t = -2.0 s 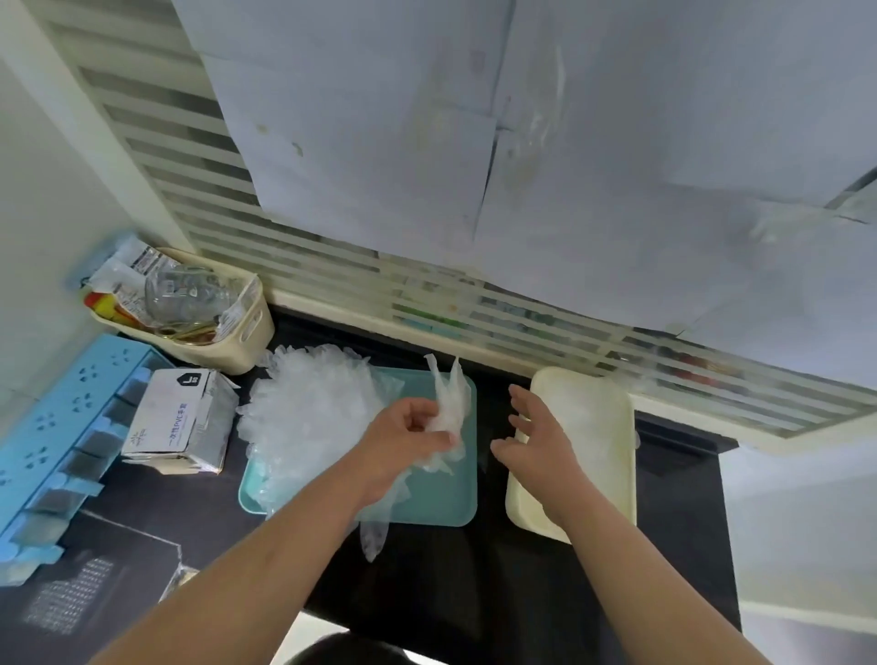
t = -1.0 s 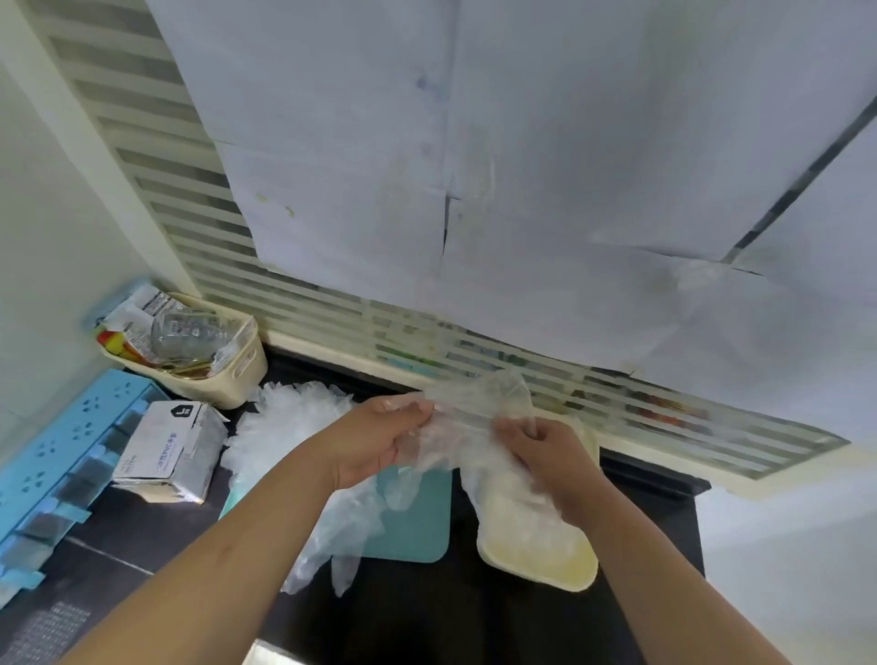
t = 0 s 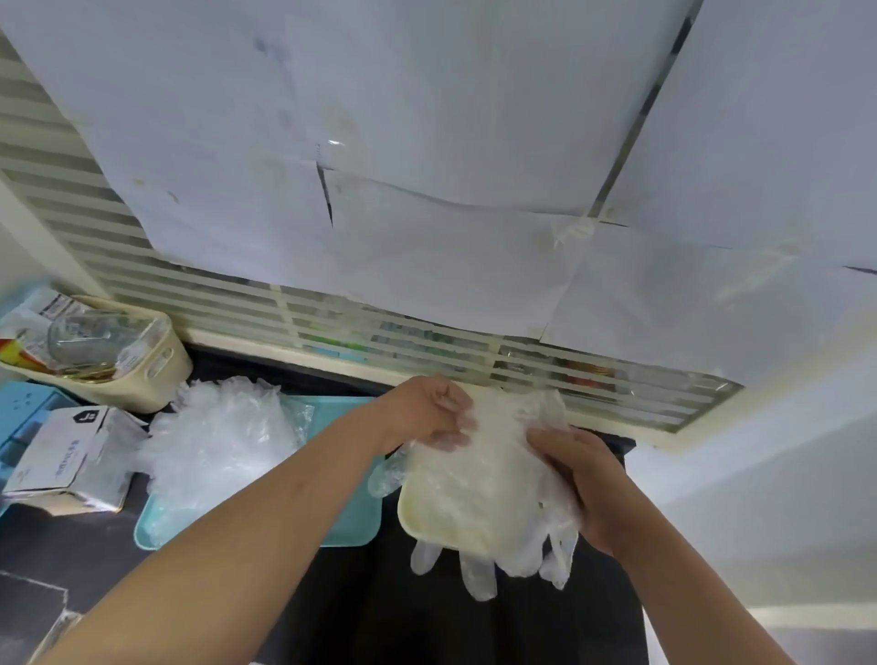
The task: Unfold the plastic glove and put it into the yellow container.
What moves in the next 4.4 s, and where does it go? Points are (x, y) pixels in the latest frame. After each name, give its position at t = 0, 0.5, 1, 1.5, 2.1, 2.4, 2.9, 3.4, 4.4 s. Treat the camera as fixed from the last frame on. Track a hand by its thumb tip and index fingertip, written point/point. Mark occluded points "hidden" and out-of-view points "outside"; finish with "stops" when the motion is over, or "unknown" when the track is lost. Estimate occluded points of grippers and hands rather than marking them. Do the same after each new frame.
clear plastic glove: (491, 483) (476, 470) (479, 452) (471, 453) hidden hidden hidden hidden hidden
pile of clear plastic gloves: (222, 450) (222, 450) (222, 450) (222, 450) (233, 454) (241, 457) (286, 433) (292, 442) (287, 431)
left hand: (454, 429)/(467, 414) (418, 377)/(427, 363) (484, 489)/(486, 425) (465, 487)/(482, 440) (269, 497)/(249, 443) (266, 505)/(263, 454) (286, 484)/(292, 478) (314, 497)/(314, 492) (285, 424)/(299, 429)
right hand: (517, 448)/(509, 454) (497, 431)/(494, 437) (520, 421)/(511, 402) (505, 448)/(491, 432) (336, 474)/(329, 465) (329, 478)/(326, 471) (333, 498)/(337, 483) (367, 516)/(361, 504) (301, 431)/(317, 422)

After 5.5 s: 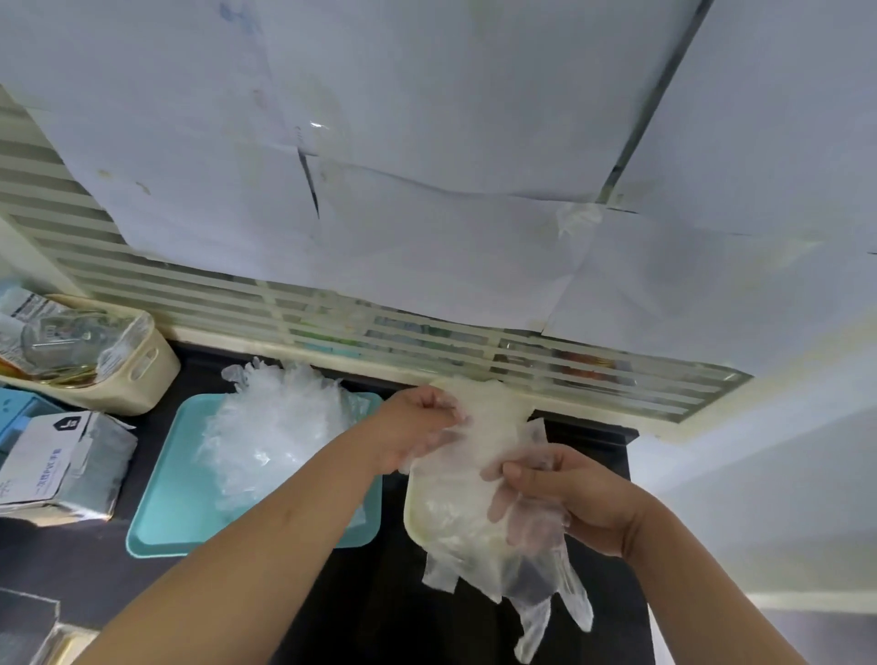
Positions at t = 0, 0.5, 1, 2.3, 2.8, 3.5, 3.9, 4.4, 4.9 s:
clear plastic glove: (493, 500) (486, 457) (478, 479) hidden hidden hidden hidden hidden hidden
clear plastic glove: hidden hidden hidden (257, 544) (268, 516) (345, 444) (336, 461) (288, 415) (276, 361)
left hand: (463, 421)/(459, 412) (459, 420)/(453, 392) (486, 444)/(483, 404) (298, 550)/(308, 523) (288, 479)/(290, 481) (297, 435)/(301, 433) (278, 396)/(274, 403) (228, 354)/(225, 354) (216, 311)/(215, 296)
right hand: (503, 472)/(483, 479) (520, 417)/(507, 424) (483, 414)/(476, 417) (359, 480)/(351, 470) (305, 500)/(344, 476) (342, 421)/(339, 446) (343, 425)/(333, 435) (318, 417)/(310, 404) (279, 391)/(289, 346)

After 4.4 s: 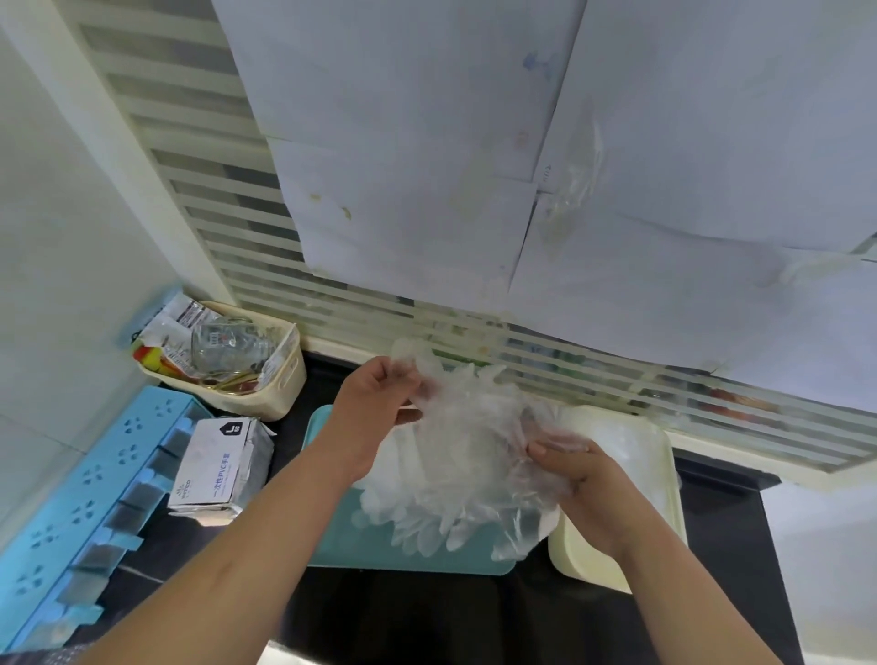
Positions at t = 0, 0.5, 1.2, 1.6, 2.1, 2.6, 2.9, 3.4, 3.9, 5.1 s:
clear plastic glove: (486, 446) (480, 391) (485, 419) (527, 421) (589, 465) (686, 545) (647, 513) (636, 502) (631, 508) hidden
clear plastic glove: hidden (475, 567) (475, 567) (475, 567) (475, 567) (475, 567) (475, 567) (475, 567) (475, 567) (462, 538)
left hand: (417, 378)/(418, 379) (414, 337)/(411, 322) (472, 379)/(473, 347) (466, 388)/(468, 381) (546, 398)/(536, 397) (625, 460)/(653, 461) (591, 451)/(601, 423) (646, 517)/(641, 443) (617, 496)/(623, 465) (455, 506)/(446, 500)
right hand: (526, 452)/(507, 436) (501, 425)/(492, 376) (503, 417)/(490, 409) (575, 424)/(552, 416) (644, 496)/(630, 495) (736, 500)/(709, 517) (684, 465)/(670, 471) (647, 465)/(636, 450) (652, 472)/(644, 460) (467, 515)/(473, 510)

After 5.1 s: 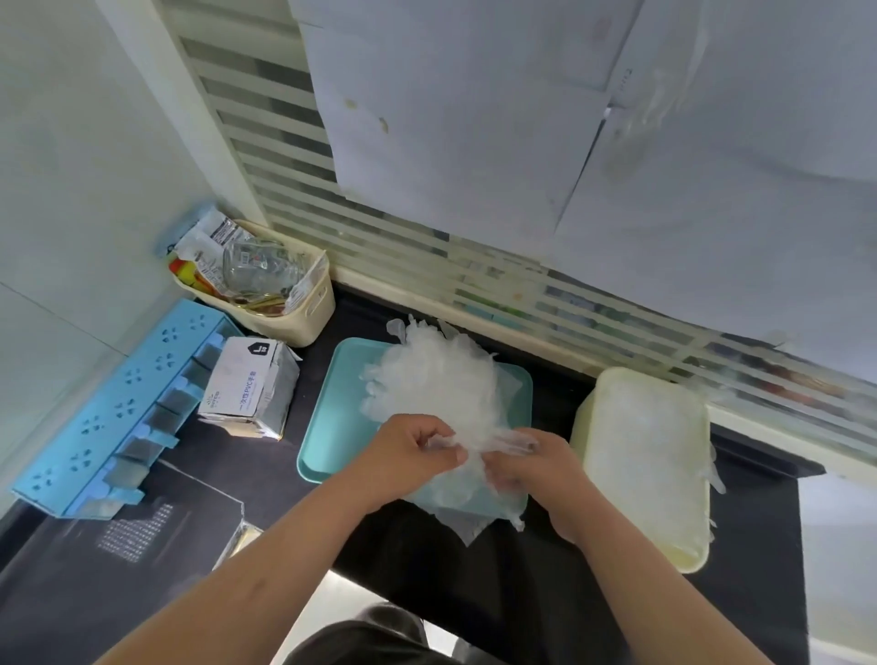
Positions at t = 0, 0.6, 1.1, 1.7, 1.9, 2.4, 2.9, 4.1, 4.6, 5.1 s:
clear plastic glove: (473, 480) (463, 467) (457, 461) (486, 479) (501, 513) (498, 505) (534, 432) (616, 456) (683, 499) (654, 456)
left hand: (470, 448)/(461, 442) (456, 410)/(446, 416) (432, 398)/(428, 407) (386, 446)/(382, 458) (431, 477)/(399, 477) (435, 460)/(426, 471) (515, 419)/(509, 402) (623, 386)/(622, 384) (665, 420)/(667, 412) (664, 389)/(664, 374)
right hand: (480, 458)/(487, 455) (505, 396)/(495, 408) (506, 392)/(483, 417) (543, 420)/(556, 453) (513, 446)/(507, 453) (509, 476)/(506, 493) (533, 453)/(526, 455) (677, 481)/(659, 480) (748, 473)/(729, 478) (672, 405)/(672, 414)

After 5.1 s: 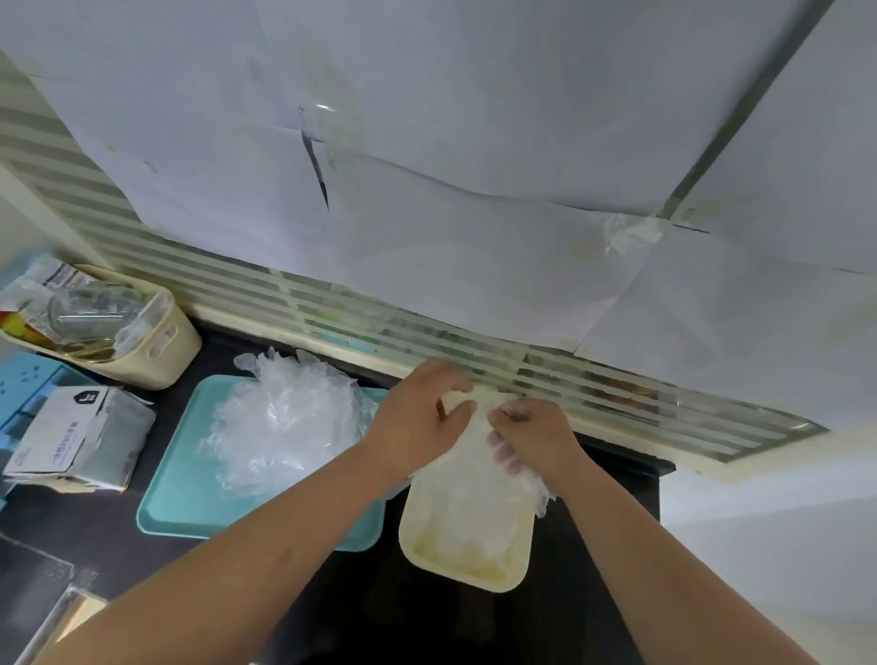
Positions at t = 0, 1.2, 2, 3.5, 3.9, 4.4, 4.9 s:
clear plastic glove: hidden hidden hidden (299, 455) (303, 524) (252, 456) (235, 481)
pile of clear plastic gloves: (288, 422) (288, 422) (258, 428) (237, 450) (277, 423) (283, 452) (283, 452)
left hand: (468, 405)/(469, 389) (315, 484)/(314, 467) (285, 424)/(288, 415) (275, 430)/(286, 409) (291, 480)/(309, 444) (246, 423)/(257, 432) (179, 349)/(276, 381)
right hand: (497, 418)/(495, 427) (377, 449)/(366, 435) (298, 461)/(333, 407) (315, 408)/(316, 427) (329, 447)/(326, 474) (272, 455)/(275, 456) (267, 444)/(325, 451)

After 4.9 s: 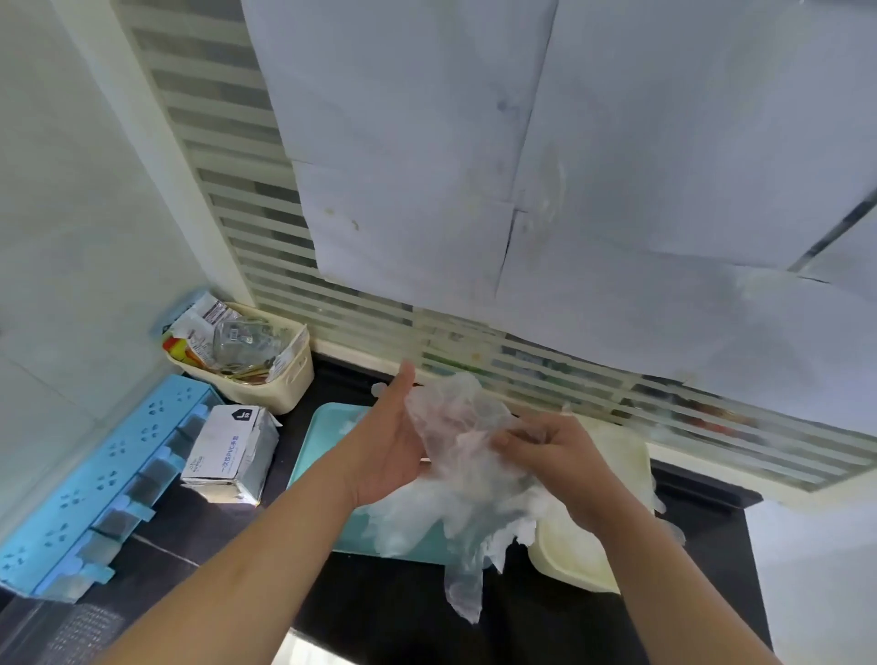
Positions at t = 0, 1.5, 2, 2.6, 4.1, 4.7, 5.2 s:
clear plastic glove: (469, 466) (613, 491) (603, 489) (596, 518) hidden hidden hidden
clear plastic glove: hidden hidden hidden hidden (447, 409) (495, 483) (463, 434)
pile of clear plastic gloves: (408, 500) (408, 500) (408, 500) (408, 500) (408, 500) (402, 456) (404, 475)
left hand: (413, 362)/(475, 392) (560, 426)/(568, 413) (610, 529)/(605, 460) (558, 483)/(564, 476) (432, 396)/(441, 409) (438, 467)/(438, 469) (441, 395)/(456, 397)
right hand: (489, 438)/(508, 453) (621, 454)/(619, 468) (634, 451)/(631, 435) (587, 458)/(578, 441) (457, 423)/(458, 421) (506, 464)/(497, 471) (478, 430)/(472, 429)

